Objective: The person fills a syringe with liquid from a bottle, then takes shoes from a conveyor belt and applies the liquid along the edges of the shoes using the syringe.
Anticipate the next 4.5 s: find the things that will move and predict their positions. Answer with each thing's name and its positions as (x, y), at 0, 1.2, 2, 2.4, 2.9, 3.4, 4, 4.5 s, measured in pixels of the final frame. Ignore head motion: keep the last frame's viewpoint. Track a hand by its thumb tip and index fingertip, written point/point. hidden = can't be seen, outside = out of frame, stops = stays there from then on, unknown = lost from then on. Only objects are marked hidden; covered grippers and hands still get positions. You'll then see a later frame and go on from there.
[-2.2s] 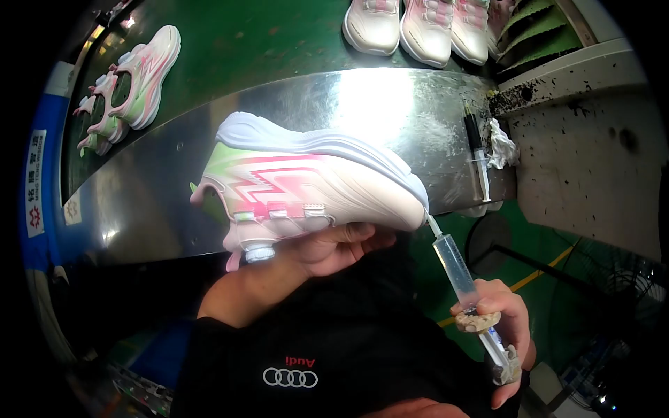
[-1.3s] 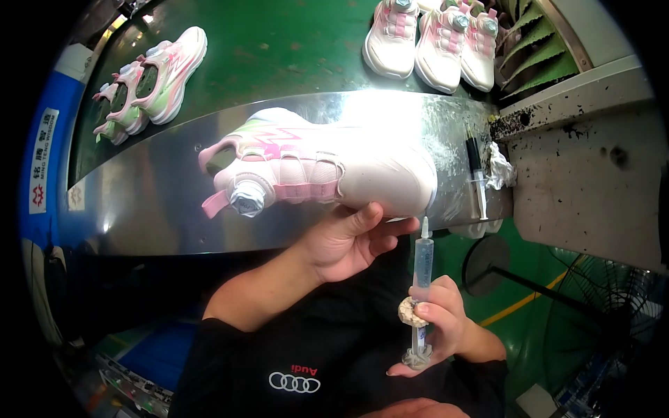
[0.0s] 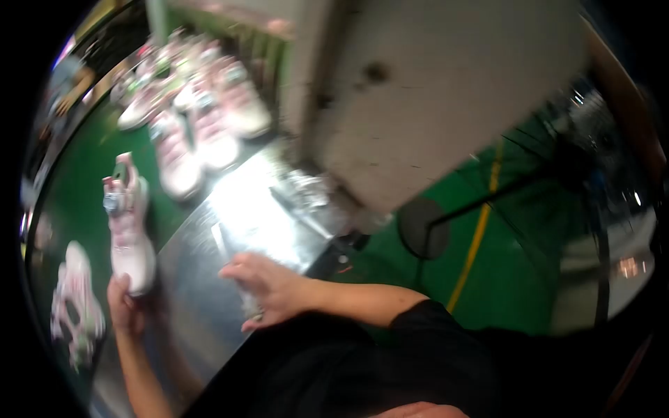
pink, white and green sneaker: (130, 228) (159, 171) stops
right hand: (250, 327)/(230, 279) (251, 319)/(230, 265) (252, 321)/(231, 266) (253, 322)/(231, 267) (254, 321)/(230, 269) (251, 322)/(230, 272) stops

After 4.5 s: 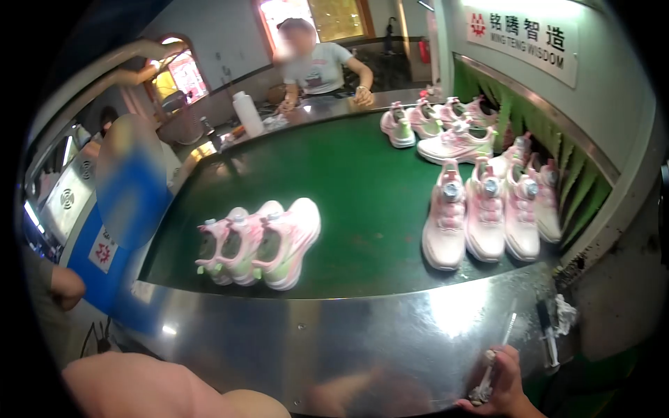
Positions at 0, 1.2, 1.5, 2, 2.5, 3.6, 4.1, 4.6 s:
pink, white and green sneaker: (289, 243) (289, 243) (289, 243) (289, 243) (299, 242) (348, 323) (354, 327) (364, 336)

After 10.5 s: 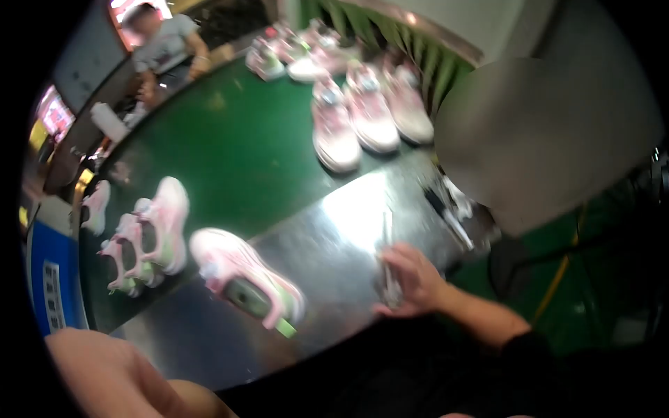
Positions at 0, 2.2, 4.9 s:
clear syringe with taped grips: (389, 261) (387, 266) (405, 269)
pink, white and green sneaker: (246, 279) (246, 279) (225, 295)
right hand: (380, 304)/(386, 258) (376, 309)/(384, 255) (388, 317)/(402, 254)

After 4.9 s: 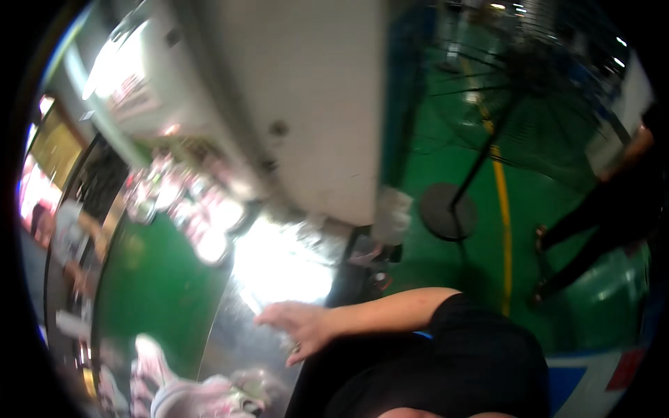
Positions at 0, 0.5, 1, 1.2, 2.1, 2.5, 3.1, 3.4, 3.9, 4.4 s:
clear syringe with taped grips: (274, 325) (279, 317) (283, 322) (285, 320) (283, 324) (195, 371) (184, 396) (184, 398) (200, 377) (233, 356)
pink, white and green sneaker: (207, 400) (209, 379) (223, 376) (222, 376) (216, 378) (215, 391) (215, 400) (216, 400) (213, 395) (203, 386)
left hand: outside/(156, 415) (167, 386)/(167, 369) (179, 378)/(186, 361) (176, 372)/(182, 356) (184, 384)/(179, 365) (199, 400)/(181, 377) (214, 407)/(184, 387) (216, 407)/(185, 387) (206, 402)/(184, 382) (181, 395)/(180, 363)
right hand: (291, 362)/(260, 318) (314, 355)/(273, 306) (303, 358)/(270, 303) (304, 360)/(271, 306) (316, 360)/(282, 299) (209, 376)/(178, 357) (174, 392)/(169, 390) (169, 391)/(170, 389) (201, 363)/(187, 370) (252, 338)/(231, 349)

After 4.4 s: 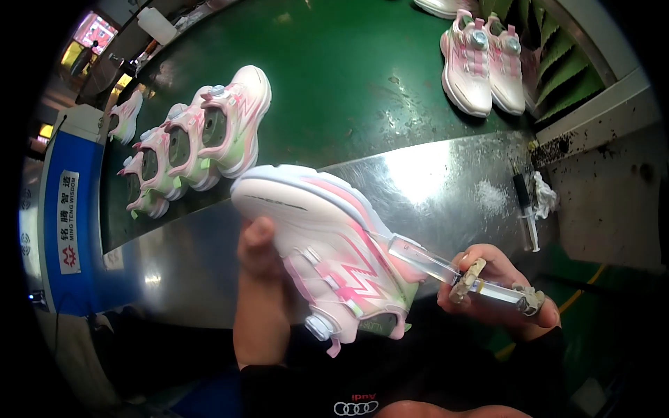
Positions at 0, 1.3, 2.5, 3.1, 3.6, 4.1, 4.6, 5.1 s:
clear syringe with taped grips: (460, 277) (477, 304) (454, 296) (457, 335) (517, 377) (532, 370) (518, 368) (493, 368)
pink, white and green sneaker: (326, 251) (339, 245) (310, 281) (343, 285) (376, 284) (401, 285) (401, 279) (403, 268)
left hand: (262, 232)/(312, 175) (259, 186)/(304, 155) (280, 335)/(272, 302) (357, 366)/(366, 320) (416, 346)/(435, 308) (447, 321)/(462, 281) (453, 308)/(462, 268) (451, 301)/(467, 272)
right hand: (563, 322)/(456, 257) (543, 347)/(476, 292) (495, 355)/(445, 285) (508, 397)/(450, 321) outside/(513, 369) outside/(536, 368) outside/(521, 373) outside/(494, 380)

